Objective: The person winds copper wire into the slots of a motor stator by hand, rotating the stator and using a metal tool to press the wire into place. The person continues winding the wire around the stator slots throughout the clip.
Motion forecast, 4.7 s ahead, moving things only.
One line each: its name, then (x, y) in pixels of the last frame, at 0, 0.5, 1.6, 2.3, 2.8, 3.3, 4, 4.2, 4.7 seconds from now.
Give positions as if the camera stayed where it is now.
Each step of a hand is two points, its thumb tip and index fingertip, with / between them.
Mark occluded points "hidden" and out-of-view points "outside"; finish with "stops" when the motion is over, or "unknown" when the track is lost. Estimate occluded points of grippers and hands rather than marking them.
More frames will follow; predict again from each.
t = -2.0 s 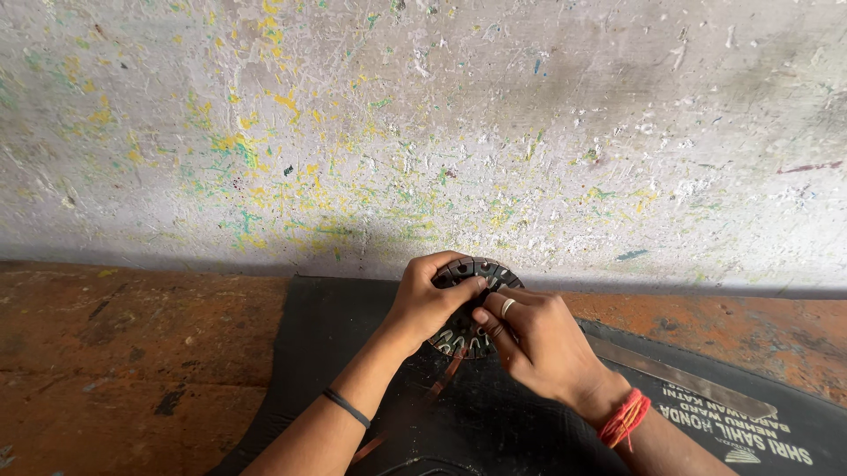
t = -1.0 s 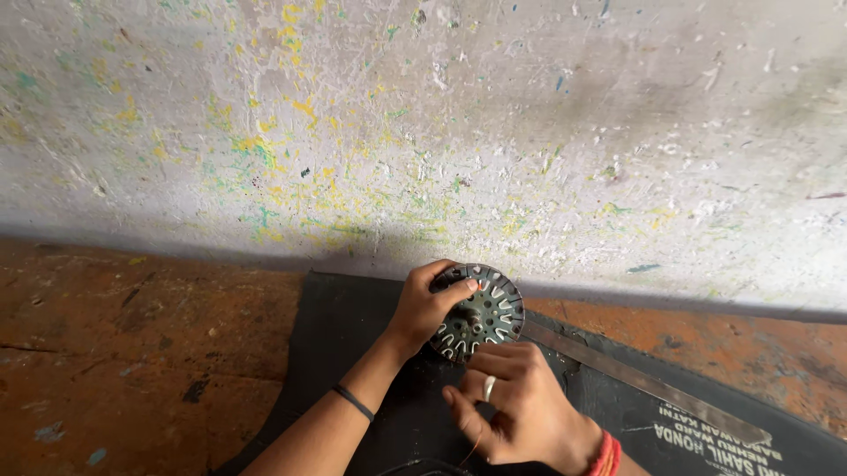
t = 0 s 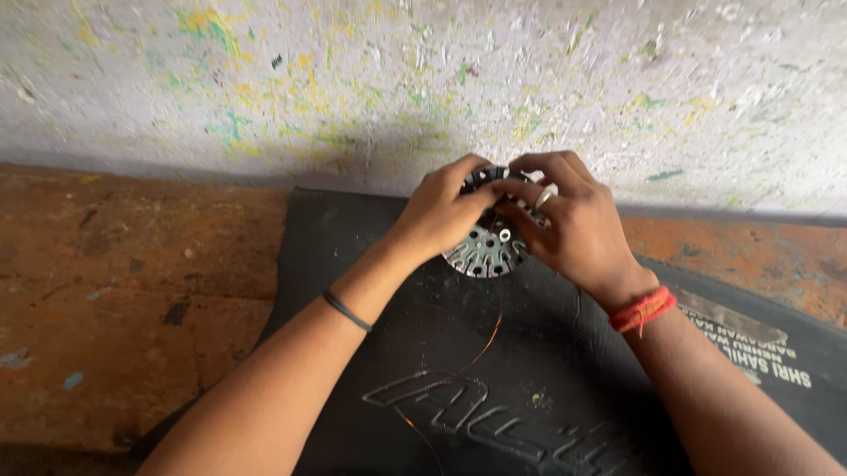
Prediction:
thin copper wire: (490, 341) (476, 319) (525, 344) (532, 316) (461, 289) (433, 314) (440, 318) (442, 308) (560, 295)
left hand: (497, 188)/(495, 175) (491, 179)/(485, 173) (428, 136)/(470, 153) (464, 169)/(481, 171) (460, 172)/(484, 172) (476, 185)/(481, 187) (480, 186)/(482, 195) (464, 181)/(479, 152) (475, 209)/(487, 210)
right hand: (508, 212)/(498, 188) (507, 201)/(506, 187) (515, 201)/(515, 193) (517, 208)/(516, 208) (483, 267)/(483, 265) (454, 296)/(454, 292) (503, 230)/(488, 218) (501, 225)/(500, 212) (515, 208)/(513, 199)

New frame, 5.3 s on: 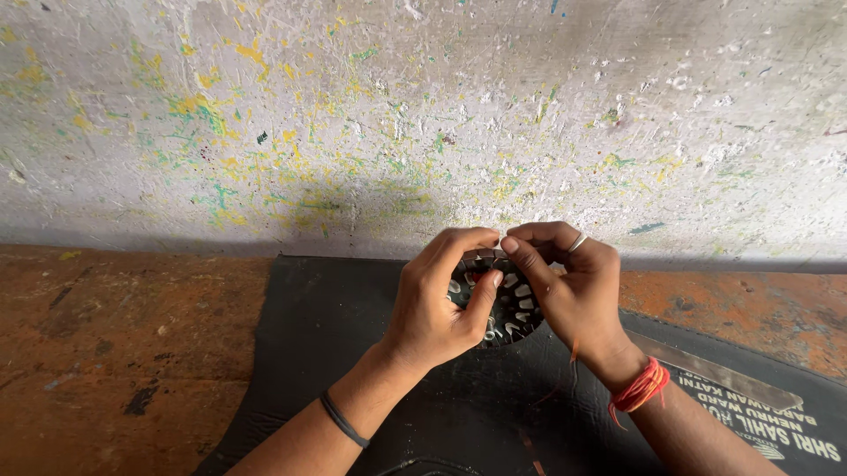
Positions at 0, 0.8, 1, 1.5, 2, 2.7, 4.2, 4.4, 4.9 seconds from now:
round slotted motor stator: (492, 297) (491, 312) (489, 309) (477, 300) (464, 292) (475, 295) (463, 293) (466, 293) (478, 302)
thin copper wire: (573, 357) (557, 358) (534, 361) (554, 412) (500, 406) (453, 359) (448, 419) (560, 443) (561, 348)
left hand: (496, 270)/(494, 238) (477, 291)/(498, 279) (470, 285)/(492, 275) (461, 268)/(480, 272) (452, 253)/(467, 263) (483, 264)/(481, 247) (474, 267)/(470, 251) (475, 276)/(467, 246) (480, 271)/(493, 256)
right hand: (511, 248)/(513, 238) (506, 267)/(490, 268) (518, 242)/(509, 251) (524, 259)/(521, 267) (489, 302)/(493, 300) (418, 455)/(454, 454) (482, 306)/(475, 291) (473, 357)/(477, 361) (516, 252)/(516, 238)

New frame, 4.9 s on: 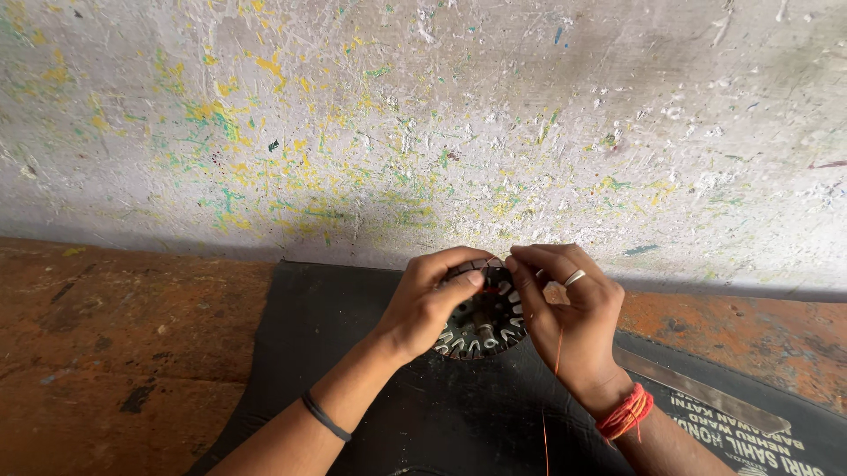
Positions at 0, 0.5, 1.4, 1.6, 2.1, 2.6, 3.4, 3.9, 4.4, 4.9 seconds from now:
thin copper wire: (557, 357) (570, 409) (589, 454) (588, 454) (498, 449) (456, 370) (426, 393) (457, 401) (523, 394) (532, 389)
left hand: (482, 279)/(495, 266) (501, 286)/(506, 258) (449, 251)/(472, 264) (446, 249)/(468, 263) (463, 267)/(471, 273) (472, 274)/(475, 249) (465, 258)/(473, 256) (486, 294)/(482, 258) (490, 280)/(498, 269) (490, 285)/(496, 269)
right hand: (518, 263)/(519, 249) (530, 263)/(510, 245) (526, 266)/(506, 275) (514, 278)/(501, 295) (478, 341)/(506, 362) outside (478, 316)/(474, 300) (471, 379)/(471, 385) (518, 260)/(517, 245) (528, 259)/(514, 247)

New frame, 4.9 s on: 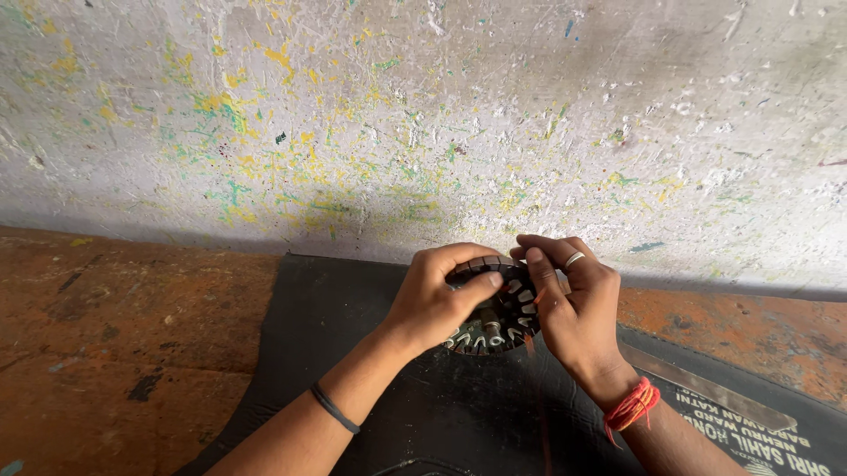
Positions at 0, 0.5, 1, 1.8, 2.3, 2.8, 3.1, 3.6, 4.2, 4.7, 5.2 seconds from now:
thin copper wire: (537, 383) (554, 399) (537, 401) (453, 360) (464, 377) stops
long flat metal strip: (668, 372) (668, 372) (668, 372) (668, 372) (668, 372) (648, 366) (610, 276) (744, 197) (744, 247) (698, 296) (695, 289)
left hand: (495, 279)/(502, 263) (462, 257)/(480, 273) (462, 257)/(477, 268) (467, 259)/(482, 257) (451, 256)/(477, 244) (454, 251)/(469, 253) (452, 252)/(469, 255) (467, 261)/(467, 254) (469, 257)/(468, 259) (476, 271)/(466, 260) (480, 269)/(469, 259)
right hand: (535, 253)/(521, 240) (530, 260)/(522, 252) (516, 268)/(501, 280) outside/(437, 461) (593, 282)/(604, 286) (603, 358)/(598, 338) (589, 283)/(594, 289) (627, 229)/(626, 221) (597, 249)/(599, 244) (542, 276)/(540, 265) (542, 269)/(541, 266)

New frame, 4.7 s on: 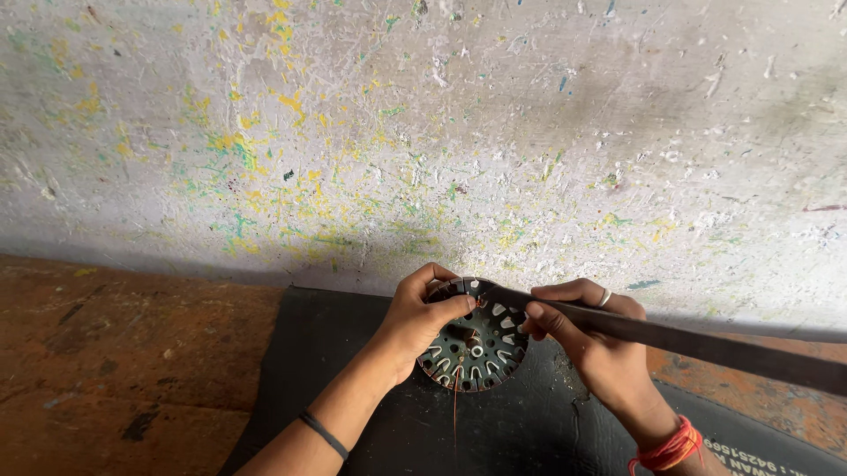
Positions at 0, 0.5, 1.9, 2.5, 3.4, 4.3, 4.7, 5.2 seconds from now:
round slotted motor stator: (471, 335) (473, 334) (478, 337) (482, 340) (473, 341) (488, 346) stops
thin copper wire: (455, 407) (455, 407) (455, 407) (455, 407) (455, 407) (455, 407) (446, 420) (441, 418)
long flat metal strip: (675, 340) (675, 332) (694, 372) (656, 386) (573, 274) hidden hidden hidden
left hand: (473, 303)/(464, 291) (477, 301)/(466, 290) (460, 294)/(477, 291) (477, 300)/(483, 300) (465, 299)/(462, 297) (480, 291)/(494, 300) stops
right hand: (537, 309)/(535, 298) (536, 302)/(535, 299) (540, 307)/(539, 308) (528, 313)/(528, 315) (587, 297)/(591, 310) (511, 342)/(506, 306) (499, 339)/(498, 302) (498, 334)/(499, 299)

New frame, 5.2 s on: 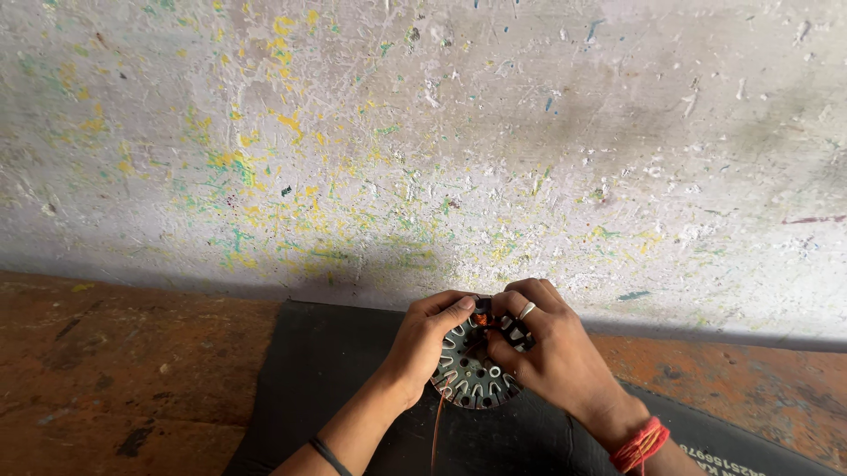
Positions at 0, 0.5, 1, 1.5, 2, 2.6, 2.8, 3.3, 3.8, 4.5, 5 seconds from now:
round slotted motor stator: (480, 352) (474, 353) (485, 353) (495, 363) (498, 370) (493, 362) (495, 359) (485, 347) (483, 354) (486, 353) (480, 347)
thin copper wire: (437, 426) (444, 402) (454, 425) (553, 363) (568, 369) (558, 373) (525, 387) (453, 419) (442, 407) (535, 433) outside
left hand: (470, 298)/(487, 307) (488, 323)/(476, 315) (492, 351)/(480, 314) (497, 328)/(498, 334) (519, 356)/(504, 338) (496, 330)/(496, 329) (487, 329)/(493, 329) (464, 306)/(475, 305) (464, 277)/(484, 266) (509, 321)/(514, 275) (497, 300)/(508, 284)
right hand: (493, 343)/(493, 309) (493, 368)/(478, 351) (491, 394)/(478, 397) (533, 314)/(536, 306) (544, 317)/(549, 312) (533, 318)/(545, 302) (504, 330)/(511, 302) (492, 335)/(491, 291) (479, 337)/(484, 299) (500, 324)/(490, 307) (493, 339)/(498, 320)

